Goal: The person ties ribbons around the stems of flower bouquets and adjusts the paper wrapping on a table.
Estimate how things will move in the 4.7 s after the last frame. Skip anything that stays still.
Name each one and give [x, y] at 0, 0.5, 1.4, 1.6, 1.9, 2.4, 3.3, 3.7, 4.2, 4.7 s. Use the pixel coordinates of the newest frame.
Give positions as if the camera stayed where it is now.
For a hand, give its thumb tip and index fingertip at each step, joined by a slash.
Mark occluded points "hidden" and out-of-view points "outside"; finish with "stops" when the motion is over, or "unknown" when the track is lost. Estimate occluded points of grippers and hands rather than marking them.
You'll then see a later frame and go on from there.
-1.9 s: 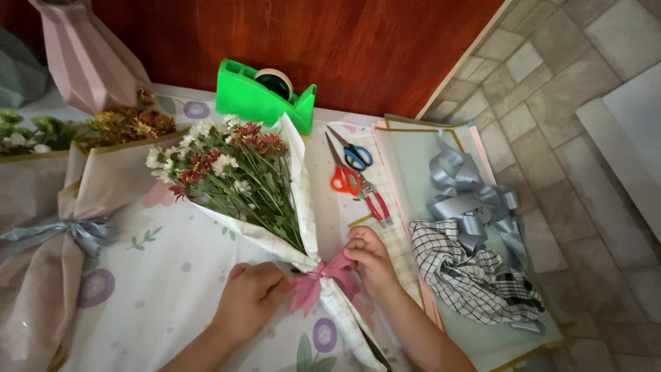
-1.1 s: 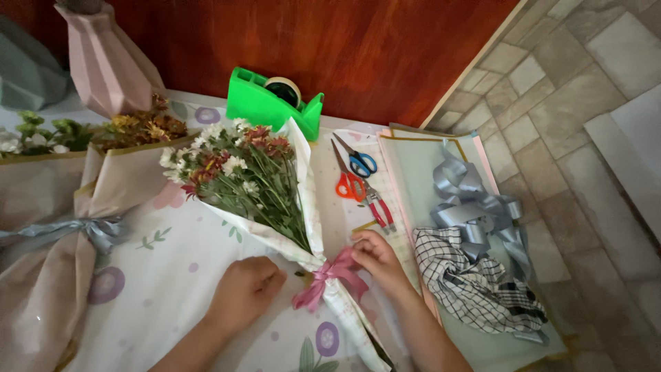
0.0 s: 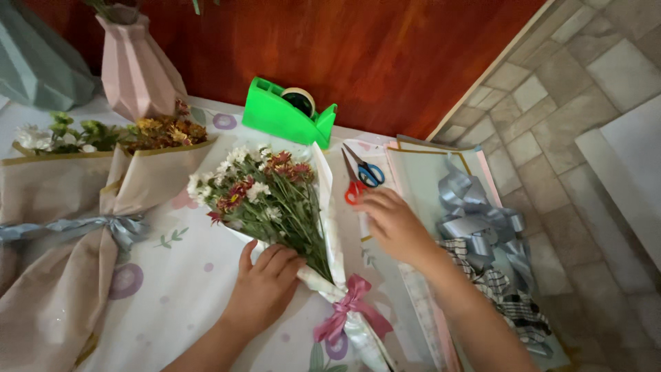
left hand: [293, 275]/[301, 261] [291, 271]/[295, 269] [287, 272]/[292, 280] [290, 275]/[292, 280] [285, 270]/[291, 277] [308, 292]/[291, 276] [306, 286]/[308, 285] [299, 275]/[300, 284] [289, 263]/[285, 251] [315, 294]/[302, 264]
right hand: [372, 217]/[354, 209] [337, 212]/[328, 207] [331, 175]/[331, 163] [321, 164]/[324, 150] [321, 196]/[327, 166] [322, 232]/[339, 187] [335, 275]/[338, 236] [333, 311]/[353, 248] [336, 288]/[351, 242] [308, 245]/[326, 238]

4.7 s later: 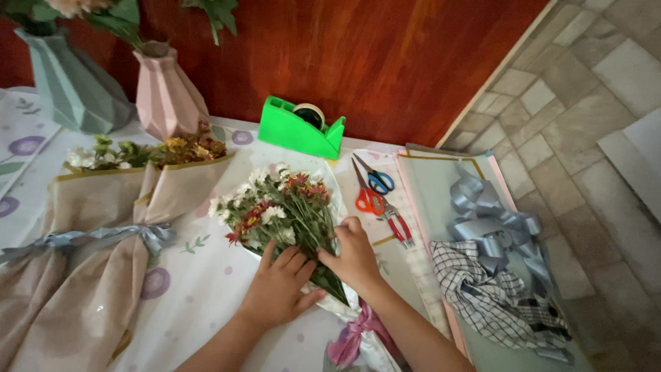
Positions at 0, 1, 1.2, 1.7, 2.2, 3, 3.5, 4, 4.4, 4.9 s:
white-wrapped bouquet with pink ribbon: [310, 251] [352, 242] [352, 242] [349, 234] [350, 233] [344, 233] [344, 234] [340, 233] stops
beige-wrapped bouquet of orange flowers: [163, 207] [161, 210] [202, 224] [298, 249] [294, 245] stops
beige-wrapped bouquet of white and green flowers: [81, 213] [81, 213] [81, 213] [81, 213] [81, 213] [185, 237] [229, 251] [231, 245] stops
left hand: [326, 293]/[313, 266] [161, 243]/[106, 245] [208, 262]/[178, 279] [324, 288]/[295, 296] [226, 250]/[208, 254] [212, 274]/[192, 285] [233, 279]/[220, 309] [237, 268]/[220, 292] [152, 198]/[148, 212] [186, 206]/[156, 183]
right hand: [319, 249]/[336, 242] [366, 235]/[376, 230] [365, 235]/[374, 230] [355, 222]/[366, 219] [357, 221]/[365, 219] [354, 222]/[362, 220] [354, 221]/[362, 218] [353, 219]/[360, 213] stops

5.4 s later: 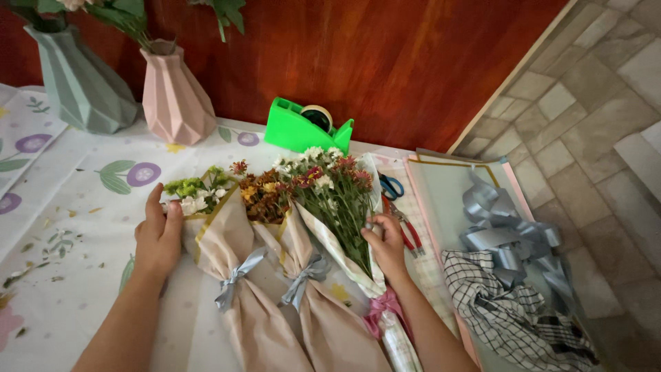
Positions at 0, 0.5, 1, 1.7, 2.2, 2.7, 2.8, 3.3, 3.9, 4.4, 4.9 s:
left hand: [174, 203]/[161, 184] [175, 204]/[161, 186] [195, 215]/[149, 179] [214, 228]/[154, 180] [240, 256]/[223, 205] [276, 290]/[278, 260] [275, 288]/[276, 260] [275, 284]/[277, 259] stops

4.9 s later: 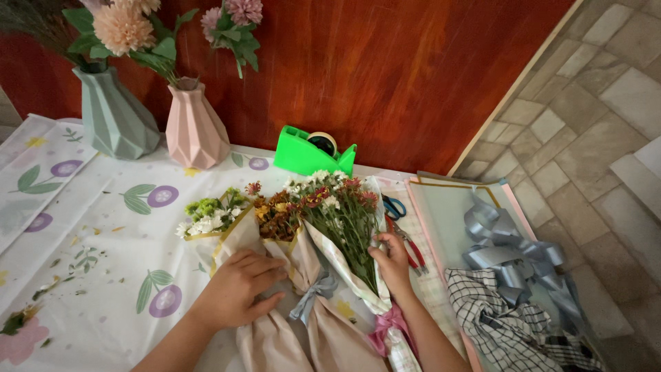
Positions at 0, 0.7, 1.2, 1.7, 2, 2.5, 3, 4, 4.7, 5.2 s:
left hand: [283, 295]/[286, 275] [284, 294]/[285, 276] [282, 293]/[287, 274] [284, 292]/[290, 269] [284, 292]/[290, 269] [284, 292]/[290, 271] [284, 291]/[289, 271] [284, 293]/[289, 271] [262, 266]/[265, 247] [246, 251]/[216, 263]
right hand: [372, 248]/[375, 240] [371, 248]/[375, 237] [372, 248]/[380, 228] [376, 244]/[386, 224] [373, 245]/[381, 225] [375, 245]/[387, 221] [374, 244]/[392, 220] [375, 244]/[394, 216] [365, 253]/[383, 217] [367, 255]/[387, 219]

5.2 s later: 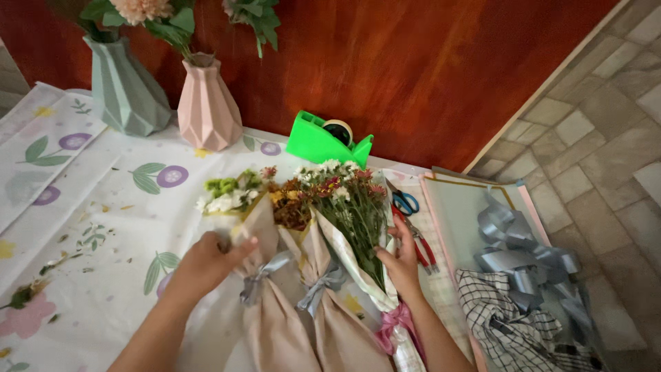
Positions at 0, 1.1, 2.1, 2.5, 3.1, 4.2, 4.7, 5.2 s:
white-wrapped bouquet with pink ribbon: [360, 250] [359, 183] stops
beige-wrapped bouquet of white and green flowers: [256, 248] [321, 272] [333, 247] [331, 244] [329, 246] [322, 250] stops
left hand: [257, 241]/[224, 250] [297, 323]/[324, 261] [256, 254]/[253, 233] [249, 245]/[237, 223] [247, 243]/[242, 225] [242, 237]/[239, 220] stops
right hand: [377, 251]/[400, 216] [378, 259]/[365, 234] [404, 269]/[396, 236] [397, 285]/[390, 241] [394, 297]/[388, 239] [379, 301]/[378, 252] [376, 301]/[369, 254] [377, 301]/[372, 254]

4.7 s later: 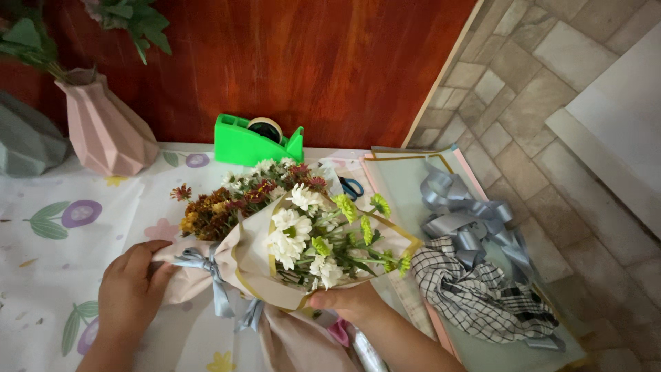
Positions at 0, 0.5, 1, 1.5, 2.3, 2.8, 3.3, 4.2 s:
beige-wrapped bouquet of orange flowers: [216, 232] [216, 232] [216, 232] [216, 232] [216, 232] [216, 232] [216, 232] [256, 272]
beige-wrapped bouquet of white and green flowers: [257, 258] [257, 258] [257, 257] [268, 243] [297, 257] [300, 258] [287, 259] [152, 224]
left hand: [172, 262]/[166, 246] [171, 263]/[165, 246] [171, 262]/[166, 246] [179, 265]/[177, 265] [249, 363]/[281, 309] [257, 360]/[279, 312] [251, 338]/[262, 299] [157, 280]/[146, 290]
right hand: [309, 301]/[298, 253] [310, 300]/[301, 253] [311, 300]/[302, 248] [331, 271]/[314, 245] [322, 262]/[317, 224] [322, 258]/[320, 222] [315, 264]/[313, 228] [267, 320]/[274, 276]

